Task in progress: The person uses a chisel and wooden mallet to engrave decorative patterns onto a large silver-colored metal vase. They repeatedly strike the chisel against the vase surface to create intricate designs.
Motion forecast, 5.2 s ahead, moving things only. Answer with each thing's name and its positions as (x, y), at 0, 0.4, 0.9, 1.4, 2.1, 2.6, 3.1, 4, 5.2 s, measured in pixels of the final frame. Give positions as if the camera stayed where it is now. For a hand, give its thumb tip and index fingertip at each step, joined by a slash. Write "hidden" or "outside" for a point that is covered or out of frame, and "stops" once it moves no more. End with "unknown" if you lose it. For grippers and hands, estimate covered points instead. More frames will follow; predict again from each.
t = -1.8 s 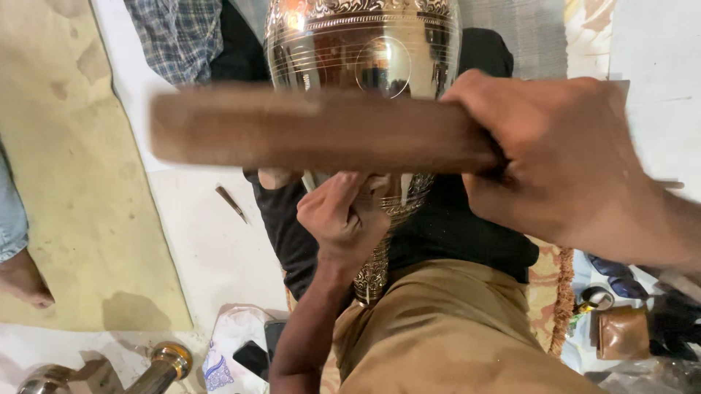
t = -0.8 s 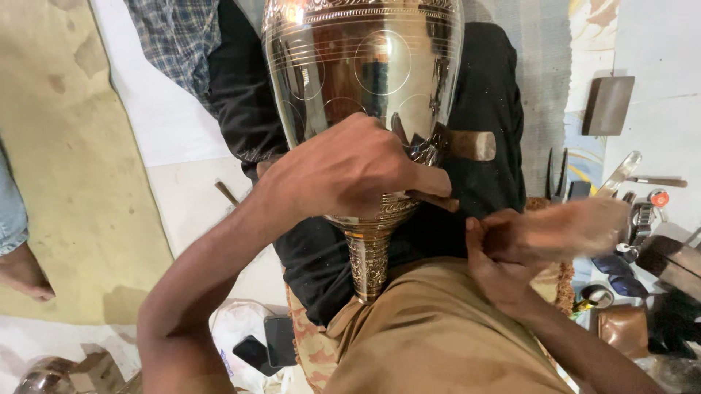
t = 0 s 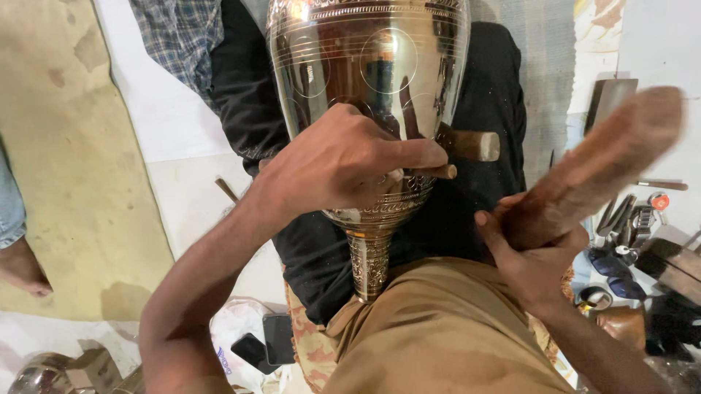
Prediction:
wooden stick mallet: (570, 192) (495, 196) (475, 147) (426, 150) (427, 132) (417, 143) (438, 150) (478, 121) (490, 205)
small metal chisel: (422, 172) (407, 173) hidden hidden (355, 168) (358, 194) (376, 182) (408, 159) (437, 174)
left hand: (376, 175)/(444, 155) (385, 174)/(436, 154) (354, 179)/(381, 147) (344, 195)/(342, 189) (369, 174)/(349, 160) (355, 173)/(350, 157) (370, 185)/(364, 178) (380, 188)/(406, 155) (391, 170)/(455, 161)
right hand: (484, 218)/(500, 212) (484, 210)/(500, 202) (517, 198)/(510, 155) (489, 180)/(457, 111) (433, 189)/(440, 157) (471, 180)/(463, 137) (457, 170)/(436, 104) (500, 191)/(504, 159) (457, 232)/(471, 225)

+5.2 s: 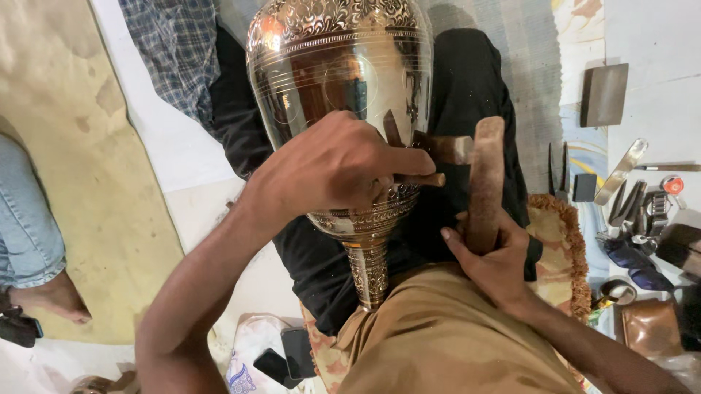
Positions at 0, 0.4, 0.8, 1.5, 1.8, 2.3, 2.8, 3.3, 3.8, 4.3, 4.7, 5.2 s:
wooden stick mallet: (484, 202) (521, 205) (555, 161) (491, 182) (509, 176) (466, 101) (411, 123) (365, 136) (376, 130) (363, 125) (462, 165) (544, 137)
small metal chisel: (414, 180) (415, 184) (395, 167) (395, 172) (397, 176) (353, 166) (325, 201) (322, 201) (328, 217) (306, 170) (358, 151) (386, 159)
left hand: (371, 180)/(429, 166) (369, 175)/(431, 173) (369, 180)/(400, 147) (346, 176)/(410, 156) (358, 176)/(415, 162) (342, 190)/(350, 155) (327, 194)/(326, 171) (319, 186)/(308, 175) (324, 187)/(327, 182) (314, 173)/(310, 161) (353, 166)/(368, 132) (362, 183)/(398, 142)
right hand: (453, 232)/(467, 225) (464, 222)/(478, 218) (485, 205)/(499, 188) (480, 221)/(501, 211) (483, 201)/(498, 180) (456, 171)/(457, 144) (439, 158)/(428, 126) (424, 158)/(396, 120) (383, 167)/(345, 117) (427, 164)/(431, 135) (427, 215)/(439, 199) (462, 191)/(475, 176)

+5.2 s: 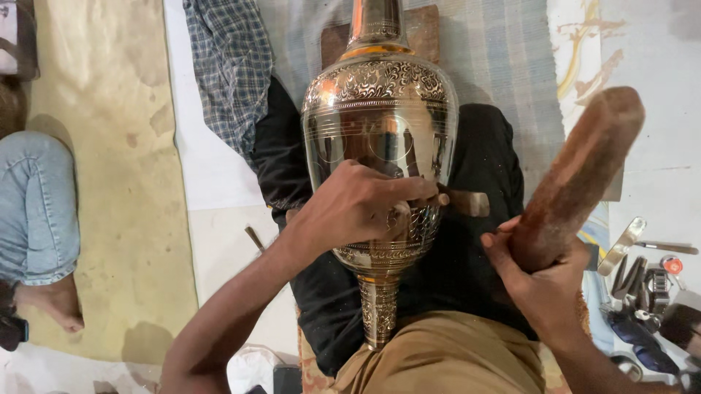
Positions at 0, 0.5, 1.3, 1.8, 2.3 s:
wooden stick mallet: (559, 202) (479, 234) (499, 221) (489, 185) (476, 138)
small metal chisel: (422, 201) (417, 215) (410, 210) (359, 217) (381, 207)
left hand: (396, 219)/(434, 188) (394, 221)/(452, 206) (401, 221)/(418, 198) (392, 217)/(374, 188) (394, 213)/(387, 190)
right hand: (482, 241)/(495, 229) (466, 255)/(481, 254) (490, 256)/(499, 230) (493, 219)/(499, 197) (466, 212)/(470, 189)

